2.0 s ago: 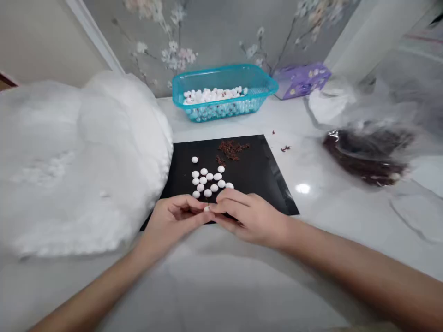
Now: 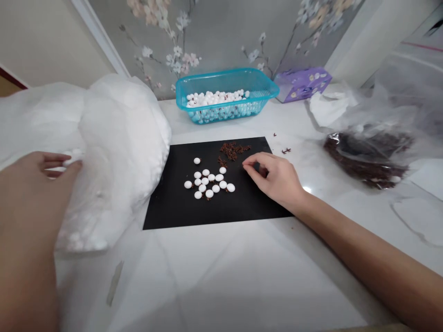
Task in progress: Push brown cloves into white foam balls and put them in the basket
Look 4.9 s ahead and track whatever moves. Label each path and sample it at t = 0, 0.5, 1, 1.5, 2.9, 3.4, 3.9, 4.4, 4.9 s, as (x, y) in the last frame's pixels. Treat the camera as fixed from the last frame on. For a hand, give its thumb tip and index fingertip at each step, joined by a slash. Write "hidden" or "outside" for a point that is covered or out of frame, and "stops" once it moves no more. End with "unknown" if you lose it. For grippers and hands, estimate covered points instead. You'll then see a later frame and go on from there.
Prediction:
white foam ball: hidden (189, 198) (205, 205) (207, 212) outside outside outside outside (60, 299)
brown clove: (244, 166) (217, 196) (211, 206) hidden hidden hidden hidden hidden hidden
right hand: (248, 166)/(245, 167) (220, 197)/(223, 200) (215, 209)/(217, 211) (211, 218)/(215, 211) (135, 304)/(146, 268) (77, 263)/(91, 240) (81, 269)/(81, 248) (100, 239)/(87, 229) (44, 243)/(56, 228)

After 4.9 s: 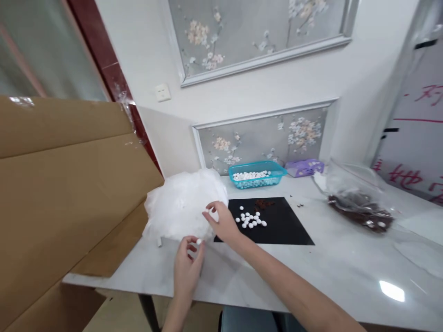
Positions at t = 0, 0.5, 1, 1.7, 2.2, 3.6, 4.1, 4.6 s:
white foam ball: (199, 242) (243, 220) (247, 212) (259, 205) (262, 203) (255, 202) (261, 202) (260, 202)
left hand: (203, 241)/(199, 242) (242, 221)/(243, 221) (245, 211)/(245, 208) (262, 205)/(259, 204) (262, 203)/(262, 203) (256, 201)/(255, 200) (261, 202)/(260, 202) (260, 202)/(258, 202)
right hand: (206, 211)/(207, 209) (279, 192)/(278, 190) (245, 215)/(239, 208) (276, 209)/(274, 211) (265, 199)/(267, 204) (269, 239)/(264, 237) (267, 227)/(260, 231) (264, 202)/(263, 208)

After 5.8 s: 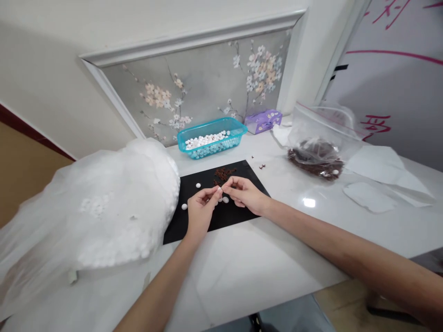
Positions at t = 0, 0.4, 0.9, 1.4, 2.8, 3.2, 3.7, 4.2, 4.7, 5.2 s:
handful of white foam balls: (224, 199) (224, 199) (224, 199) (224, 199) (207, 205) (210, 204) (213, 196) (220, 163) hidden hidden
left hand: (222, 192)/(221, 188) (218, 187)/(221, 190) (196, 185)/(208, 191) (194, 182)/(198, 182) (192, 190)/(192, 188) (193, 189)/(194, 187) stops
right hand: (222, 186)/(228, 190) (221, 194)/(217, 186) (221, 193)/(220, 193) (217, 201)/(212, 186) (203, 214)/(196, 197) (204, 212)/(209, 201) (208, 197)/(212, 192) (209, 149)/(214, 157) (197, 113)/(203, 126) (223, 198)/(228, 175)

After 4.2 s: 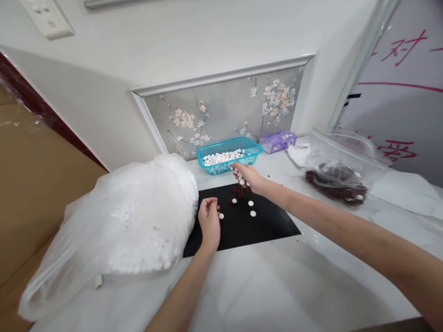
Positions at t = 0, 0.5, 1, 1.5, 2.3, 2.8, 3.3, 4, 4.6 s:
few white foam balls: (246, 206) (246, 206) (246, 206) (226, 208) (220, 210) (216, 211) hidden hidden hidden
white foam ball: hidden (229, 173) (229, 173) (229, 173) (229, 173) (229, 173) (229, 173) (226, 173) (216, 172)
left hand: (215, 202)/(217, 201) (214, 203)/(217, 202) (214, 202)/(217, 201) (212, 201)/(214, 200) (205, 205)/(205, 200) (202, 205)/(202, 201) stops
right hand: (231, 165)/(236, 172) (220, 132)/(224, 143) (243, 213)/(247, 191) (224, 205)/(226, 203) (212, 227)/(216, 222) (215, 212)/(217, 213) (220, 142)/(227, 146) (227, 174)/(230, 176) (216, 172)/(218, 173)

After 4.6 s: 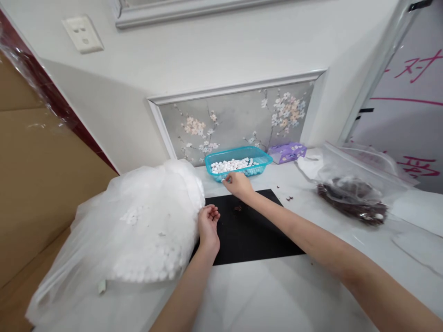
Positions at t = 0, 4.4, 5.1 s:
teal plastic basket: (237, 164) (233, 156) (233, 166)
left hand: (210, 209)/(212, 207) (220, 209)/(217, 206) (223, 210)/(219, 206)
right hand: (225, 180)/(226, 181) (261, 166)/(257, 165) (262, 159)/(262, 159)

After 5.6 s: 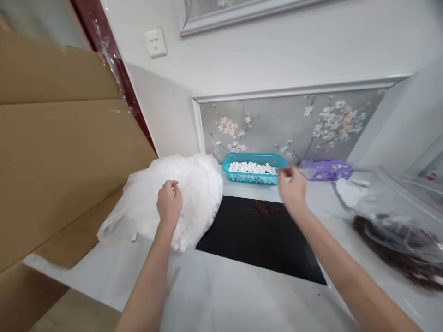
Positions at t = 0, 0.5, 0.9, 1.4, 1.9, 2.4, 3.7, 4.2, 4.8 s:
handful of white foam balls: hidden hidden hidden (153, 190) (157, 183) hidden (249, 228) stops
left hand: (175, 189)/(178, 184) (170, 200)/(168, 199) (164, 188)/(163, 185) (151, 187)/(153, 183) (159, 179)/(162, 172) (253, 224)/(256, 220) (231, 216)/(233, 213) (235, 217)/(233, 219) (258, 220)/(259, 217)
right hand: (277, 176)/(274, 173) (262, 229)/(256, 221) (268, 228)/(264, 226) (268, 228)/(264, 227) (268, 228)/(264, 227) (267, 227)/(258, 213) (271, 225)/(265, 226) (270, 225)/(265, 226) (265, 227)/(268, 222)

